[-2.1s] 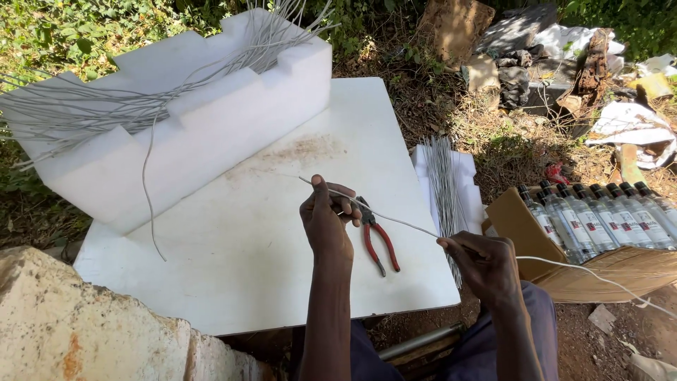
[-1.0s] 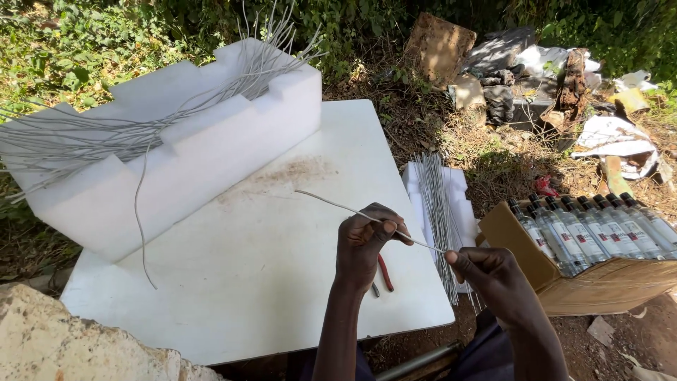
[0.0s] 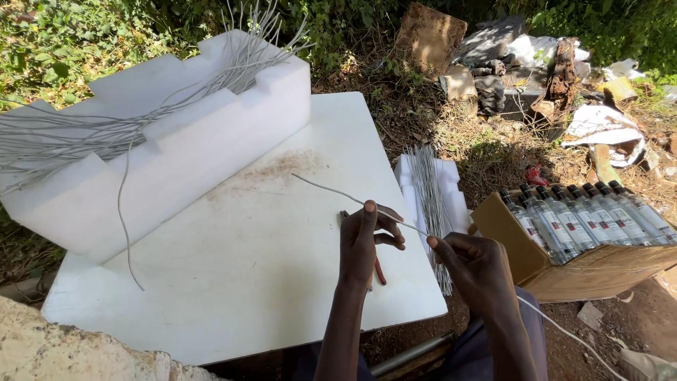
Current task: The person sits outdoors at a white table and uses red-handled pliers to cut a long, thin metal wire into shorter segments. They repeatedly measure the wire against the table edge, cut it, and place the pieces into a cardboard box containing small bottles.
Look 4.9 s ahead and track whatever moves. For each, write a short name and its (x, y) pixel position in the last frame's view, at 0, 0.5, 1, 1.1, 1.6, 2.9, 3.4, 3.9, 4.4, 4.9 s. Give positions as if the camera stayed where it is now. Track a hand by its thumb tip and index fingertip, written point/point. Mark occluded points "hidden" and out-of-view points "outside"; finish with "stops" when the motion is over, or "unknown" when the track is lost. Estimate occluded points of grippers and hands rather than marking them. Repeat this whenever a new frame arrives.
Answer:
long thin metal wire: (425, 234) (462, 257) (458, 253) (441, 240) (431, 230) (418, 238) (417, 241) (407, 246) (429, 255) (430, 253)
left hand: (374, 204)/(401, 224) (369, 200)/(397, 231) (416, 216)/(428, 230) (395, 209)/(412, 222) (365, 202)/(397, 215) (392, 210)/(418, 231) (394, 213)/(393, 189) (383, 212)/(387, 189) (311, 203)/(337, 191) (278, 202)/(306, 224)
right hand: (429, 241)/(459, 271) (425, 241)/(439, 268) (435, 237)/(431, 253) (444, 245)/(437, 248) (444, 234)/(435, 236) (420, 240)/(410, 256) (422, 249)/(421, 265) (417, 255)/(418, 271) (431, 263)/(426, 269) (437, 260)/(432, 266)

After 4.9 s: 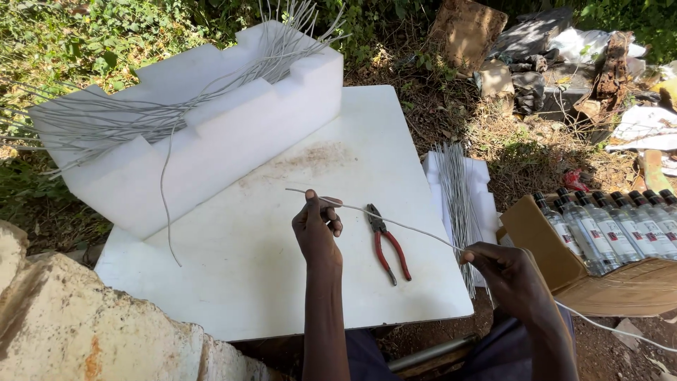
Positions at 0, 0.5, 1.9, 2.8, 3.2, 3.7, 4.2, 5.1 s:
long thin metal wire: (460, 250) (461, 251) (412, 207) (375, 169) (371, 145) (369, 132) (333, 146) (330, 95)
left hand: (309, 190)/(336, 213) (312, 192)/(337, 207) (390, 193)/(424, 216) (411, 196)/(425, 209) (420, 195)/(444, 219) (405, 194)/(427, 225) (389, 191)/(406, 206) (415, 197)/(437, 232)
right hand: (467, 258)/(461, 264) (467, 260)/(459, 262) (465, 249)/(451, 260) (466, 248)/(456, 256) (455, 239)/(447, 249) (441, 248)/(430, 249) (440, 250)/(432, 265) (437, 241)/(432, 274)

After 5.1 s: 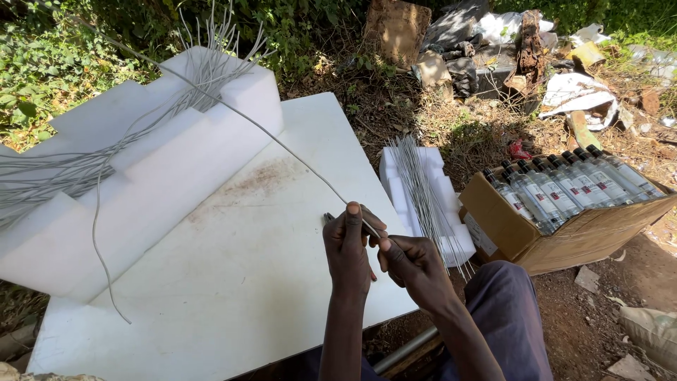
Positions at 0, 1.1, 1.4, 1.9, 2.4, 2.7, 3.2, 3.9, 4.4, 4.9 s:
long thin metal wire: (249, 120) (198, 121) (198, 107) (195, 108) (217, 100) (180, 126) (243, 141) (196, 122) (222, 121) (183, 139)
left hand: (352, 204)/(382, 232) (336, 200)/(354, 213) (336, 199)/(356, 215) (329, 199)/(350, 212) (351, 202)/(365, 216) (317, 201)/(334, 212) (312, 201)/(331, 221) (306, 203)/(325, 223) (305, 205)/(322, 224) (266, 210)/(291, 222)
right hand: (382, 242)/(385, 274) (371, 236)/(402, 266) (369, 237)/(395, 267) (371, 236)/(371, 262) (384, 237)/(373, 261) (375, 253)/(374, 281) (356, 255)/(381, 278) (351, 249)/(375, 273) (349, 260)/(352, 286) (351, 284)/(339, 298)

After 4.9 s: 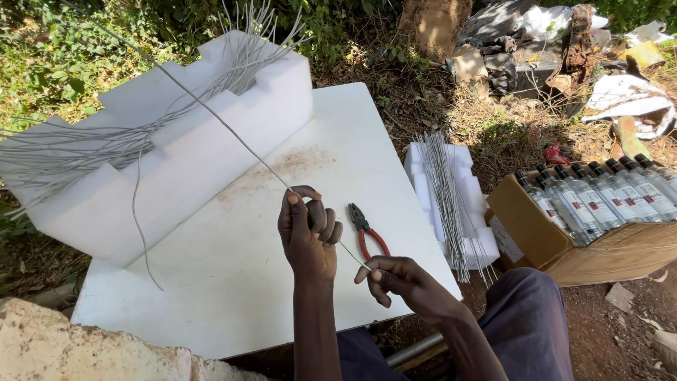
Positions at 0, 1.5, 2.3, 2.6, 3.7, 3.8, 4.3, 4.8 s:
long thin metal wire: (217, 116) (159, 283) (215, 302) (212, 297) (270, 246) (260, 247) (252, 244) (250, 243)
red-handled pliers: (365, 233) (365, 233) (365, 233) (365, 233) (411, 235) (415, 236) (417, 218) (419, 215)
left hand: (292, 192)/(315, 206) (207, 268)/(232, 261) (339, 267)/(338, 256) (341, 240)/(340, 243) (366, 206)/(369, 210) (369, 209)/(372, 215) (367, 218)/(367, 226) (370, 215)/(364, 225)
right hand: (370, 273)/(356, 285) (318, 255)/(296, 260) (378, 243)/(374, 244) (372, 239)/(378, 216) (410, 263)/(422, 228) (415, 263)/(425, 228) (416, 246)/(419, 212) (420, 241)/(425, 209)

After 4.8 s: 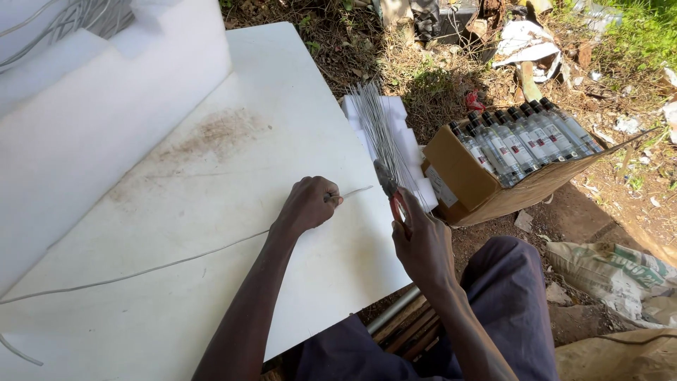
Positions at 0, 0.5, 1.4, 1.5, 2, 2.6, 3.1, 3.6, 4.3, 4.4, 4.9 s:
long thin metal wire: (182, 261) (187, 262) (194, 263) (195, 262) (183, 266) (186, 276) (199, 296) (193, 285) (188, 278) (190, 276) (187, 272)
red-handled pliers: (394, 197) (398, 211) (400, 204) (398, 203) (398, 217) (401, 218) (413, 223) (416, 220) (409, 216) (410, 211) (405, 207)
left hand: (332, 199)/(328, 212) (334, 204)/(331, 218) (339, 210)/(334, 225) (341, 211)/(335, 224) (309, 226)/(312, 226) (308, 229)/(310, 233) (316, 235)/(321, 239) (312, 230)/(316, 235) (311, 223)/(314, 230) stops
right hand: (398, 226)/(400, 188) (399, 240)/(402, 205) (401, 236)/(402, 201) (401, 236)/(400, 202) (400, 243)/(401, 209) (400, 245)/(403, 211) (409, 250)/(413, 217) (409, 249)/(416, 216) (406, 246)/(410, 212) (406, 241)/(411, 206) (404, 236)/(408, 200)

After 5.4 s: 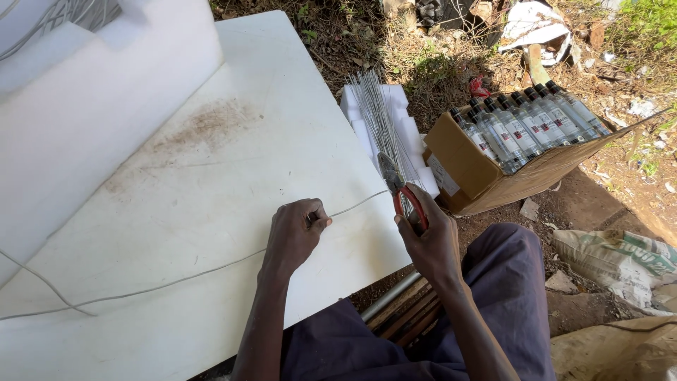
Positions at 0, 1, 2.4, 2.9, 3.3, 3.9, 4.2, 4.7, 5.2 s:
long thin metal wire: (190, 277) (176, 277) (174, 262) (176, 248) (189, 267) (176, 273) (194, 283) stops
red-handled pliers: (399, 188) (381, 193) (379, 202) (406, 202) (409, 200) (379, 217) (381, 212) (384, 202) (383, 211)
left hand: (324, 221)/(325, 228) (307, 211)/(303, 218) (311, 207)/(309, 212) (305, 206)/(306, 211) (317, 220)/(319, 223) (319, 219)/(322, 222) (334, 214)/(336, 211) (297, 238)/(298, 239) (298, 237)/(300, 238)
right hand: (399, 218)/(406, 184) (388, 222)/(385, 186) (385, 233)/(383, 200) (409, 232)/(417, 200) (413, 230)/(419, 197) (389, 244)/(385, 210) (388, 241)/(389, 209) (388, 230)/(390, 199) (389, 240)/(388, 207)

